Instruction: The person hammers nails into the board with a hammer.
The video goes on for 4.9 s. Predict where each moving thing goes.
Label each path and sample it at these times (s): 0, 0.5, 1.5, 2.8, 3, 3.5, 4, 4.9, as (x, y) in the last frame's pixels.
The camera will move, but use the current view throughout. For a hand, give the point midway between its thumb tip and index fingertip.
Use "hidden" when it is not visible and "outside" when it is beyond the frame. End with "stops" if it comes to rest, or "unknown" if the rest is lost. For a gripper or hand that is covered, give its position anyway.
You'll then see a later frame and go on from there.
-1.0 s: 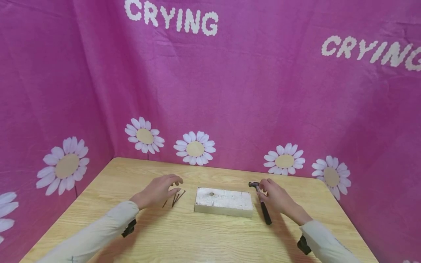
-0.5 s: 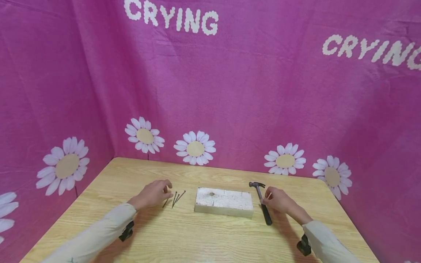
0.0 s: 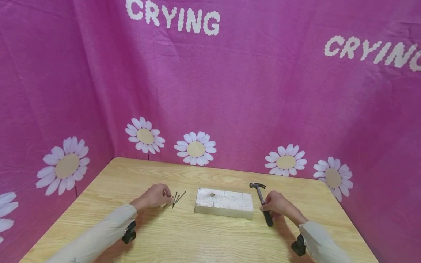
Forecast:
small claw hammer with black grip: (263, 202) (265, 201) (268, 196) (248, 181) (243, 181) (233, 183) (232, 173) (231, 177)
thin dark metal nail: (167, 202) (167, 201) (171, 196) (209, 192) stops
left hand: (176, 197) (171, 199) (178, 187) (213, 185) stops
right hand: (264, 206) (264, 205) (266, 195) (251, 184) (246, 185) (237, 186) (236, 178) (236, 182)

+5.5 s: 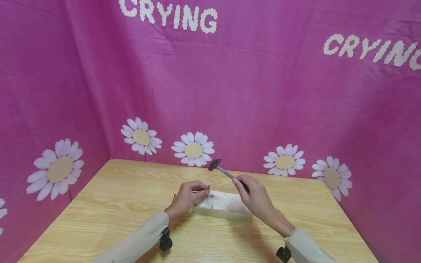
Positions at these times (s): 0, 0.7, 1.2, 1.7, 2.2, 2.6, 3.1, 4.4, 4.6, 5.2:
small claw hammer with black grip: (231, 176) (229, 177) (232, 175) (229, 178) (225, 187) (226, 182) (224, 190) (225, 189) (227, 179) (233, 189)
right hand: (235, 183) (235, 183) (236, 182) (234, 184) (233, 188) (234, 185) (232, 190) (234, 190) (233, 185) (237, 192)

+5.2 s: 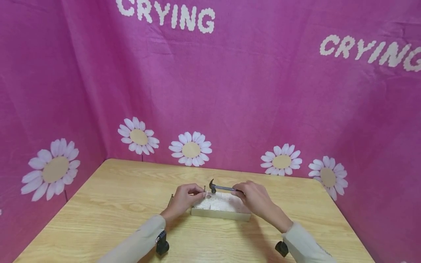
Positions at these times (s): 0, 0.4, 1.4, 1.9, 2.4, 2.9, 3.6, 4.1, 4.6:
small claw hammer with black grip: (231, 189) (235, 192) (237, 179) (231, 176) (234, 174) (231, 178) (241, 180) (243, 184) (247, 186)
left hand: (209, 191) (209, 191) (209, 191) (209, 191) (209, 191) (209, 191) (205, 187) (184, 186) (176, 193)
right hand: (234, 192) (245, 192) (242, 181) (237, 176) (239, 177) (236, 179) (247, 181) (250, 184) (253, 187)

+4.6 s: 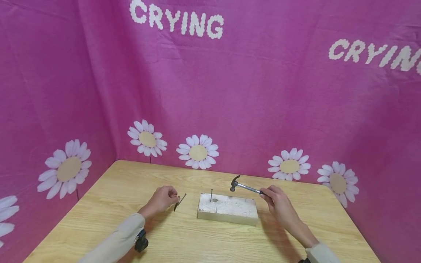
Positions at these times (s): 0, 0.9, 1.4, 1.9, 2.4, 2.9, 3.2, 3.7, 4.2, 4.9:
small claw hammer with black grip: (254, 190) (255, 190) (253, 190) (250, 191) (251, 190) (253, 188) (256, 186) (256, 187) (252, 187) (245, 191)
thin dark metal nail: (176, 204) (174, 203) (173, 204) (175, 197) (192, 187) (212, 181) (222, 187) (222, 196) stops
left hand: (182, 195) (179, 199) (180, 197) (181, 189) (196, 180) (216, 174) (226, 181) (227, 189) stops

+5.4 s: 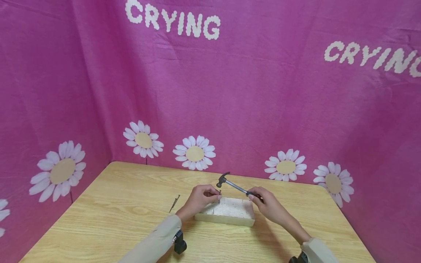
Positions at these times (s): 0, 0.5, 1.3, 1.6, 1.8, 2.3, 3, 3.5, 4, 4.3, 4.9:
small claw hammer with black grip: (241, 189) (244, 184) (247, 181) (250, 173) (243, 186) (243, 187) (249, 172) (244, 181) (245, 186) (248, 177) (244, 186)
right hand: (249, 193) (251, 186) (255, 182) (257, 179) (253, 184) (252, 186) (255, 177) (253, 182) stops

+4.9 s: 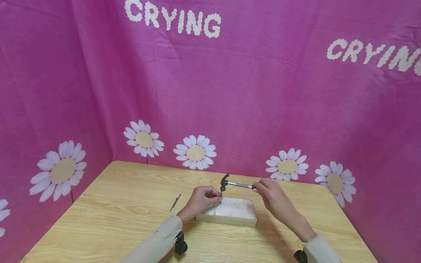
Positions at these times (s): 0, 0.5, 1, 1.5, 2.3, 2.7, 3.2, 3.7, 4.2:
small claw hammer with black grip: (245, 186) (245, 181) (251, 174) (248, 175) (247, 187) (248, 193) (252, 190) (254, 187) (248, 191)
left hand: (225, 195) (224, 195) (224, 195) (225, 195) (224, 195) (220, 192) (219, 192) (212, 185) (187, 186)
right hand: (254, 184) (254, 182) (258, 180) (256, 180) (255, 191) (257, 196) (261, 190) (261, 190) (257, 192)

